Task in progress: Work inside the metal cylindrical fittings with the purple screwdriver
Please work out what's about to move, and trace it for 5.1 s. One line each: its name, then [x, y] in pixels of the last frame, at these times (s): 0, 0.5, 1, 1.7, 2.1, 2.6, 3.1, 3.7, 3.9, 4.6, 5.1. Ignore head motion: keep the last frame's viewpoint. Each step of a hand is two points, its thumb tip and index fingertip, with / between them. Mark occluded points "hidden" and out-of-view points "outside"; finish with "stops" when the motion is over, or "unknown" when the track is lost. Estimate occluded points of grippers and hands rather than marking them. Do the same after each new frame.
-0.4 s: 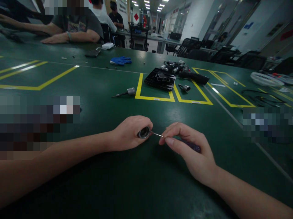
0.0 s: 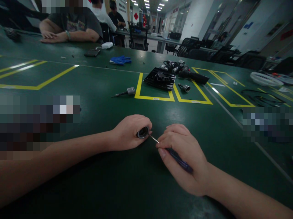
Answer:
purple screwdriver: [171, 152] [174, 146] [174, 149] [175, 146] [176, 143] [173, 154] [173, 148] [174, 149] [176, 151] [175, 151] [177, 145]
left hand: [150, 133]/[147, 134] [148, 133]/[148, 135] [149, 132]/[146, 135] [149, 134]/[146, 136] [150, 134]/[145, 134] [152, 136]/[145, 137] [151, 137]/[145, 136] [153, 138]/[146, 136] stops
right hand: [164, 153]/[158, 154] [166, 144]/[159, 149] [166, 148]/[158, 150] [166, 143]/[162, 150] [168, 141]/[163, 147] [166, 152]/[161, 159] [164, 146]/[161, 151] [166, 147]/[164, 151] [167, 148]/[166, 155] [165, 147]/[163, 154] [168, 143]/[165, 148]

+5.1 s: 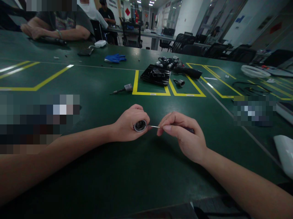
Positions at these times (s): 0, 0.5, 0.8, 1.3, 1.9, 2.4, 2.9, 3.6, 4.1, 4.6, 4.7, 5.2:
purple screwdriver: [171, 128] [170, 134] [170, 134] [171, 133] [172, 136] [170, 134] [171, 128] [171, 129] [171, 124] [171, 127] [171, 127] [168, 123]
right hand: [164, 127]/[162, 131] [163, 133]/[161, 138] [163, 133]/[160, 138] [164, 131]/[162, 137] [165, 136]/[162, 141] [163, 133]/[161, 139] [164, 128]/[164, 132] [163, 128]/[165, 136] [164, 124]/[165, 127] [163, 128]/[165, 135] [164, 127]/[165, 133] [165, 122]/[164, 124]

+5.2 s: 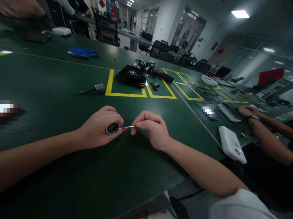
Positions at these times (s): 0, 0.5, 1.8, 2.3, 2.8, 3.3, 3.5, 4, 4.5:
purple screwdriver: [140, 125] [139, 125] [142, 129] [140, 132] [143, 134] [139, 139] [141, 135] [141, 134] [140, 138]
right hand: [136, 125]/[136, 127] [137, 124]/[136, 125] [136, 128]/[135, 131] [134, 132]/[133, 138] [136, 133]/[136, 140] [132, 139]/[131, 145] [134, 135]/[132, 142] [135, 133]/[133, 139] [133, 138]/[131, 144]

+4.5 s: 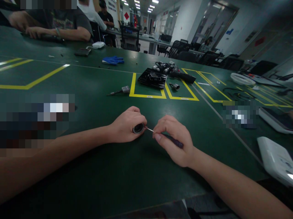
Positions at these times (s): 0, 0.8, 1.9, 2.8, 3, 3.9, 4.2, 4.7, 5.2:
purple screwdriver: [164, 136] [163, 137] [164, 134] [157, 145] [159, 143] [162, 126] [165, 129] [162, 137] [164, 137]
right hand: [158, 135]/[156, 141] [157, 137]/[155, 141] [159, 133]/[156, 138] [153, 146]/[151, 150] [155, 144]/[154, 149] [160, 123]/[159, 126] [160, 127]/[158, 131] [157, 136]/[154, 142] [158, 136]/[156, 143]

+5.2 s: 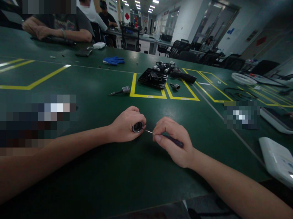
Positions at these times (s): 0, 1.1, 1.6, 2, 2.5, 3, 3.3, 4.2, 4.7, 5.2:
purple screwdriver: [164, 137] [163, 136] [164, 131] [164, 129] [162, 138] [163, 127] [163, 135] [165, 135] [167, 137] [164, 131]
right hand: [158, 136]/[156, 143] [157, 136]/[156, 141] [158, 129]/[157, 135] [158, 129]/[158, 132] [156, 137]/[154, 143] [159, 126]/[158, 129] [157, 133]/[157, 138] [160, 133]/[158, 139] [161, 134]/[160, 142] [157, 130]/[157, 134]

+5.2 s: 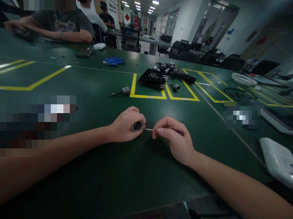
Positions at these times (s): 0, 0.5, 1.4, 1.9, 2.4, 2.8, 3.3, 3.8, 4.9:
purple screwdriver: [164, 131] [162, 140] [162, 132] [163, 133] [162, 133] [159, 145] [162, 138] [159, 143] [163, 131]
right hand: [157, 130]/[157, 134] [156, 138]/[154, 144] [158, 131]/[157, 135] [156, 132]/[155, 137] [156, 132]/[157, 137] [154, 145]/[151, 150] [158, 136]/[155, 142] [155, 143]/[152, 148] [153, 131]/[157, 132]

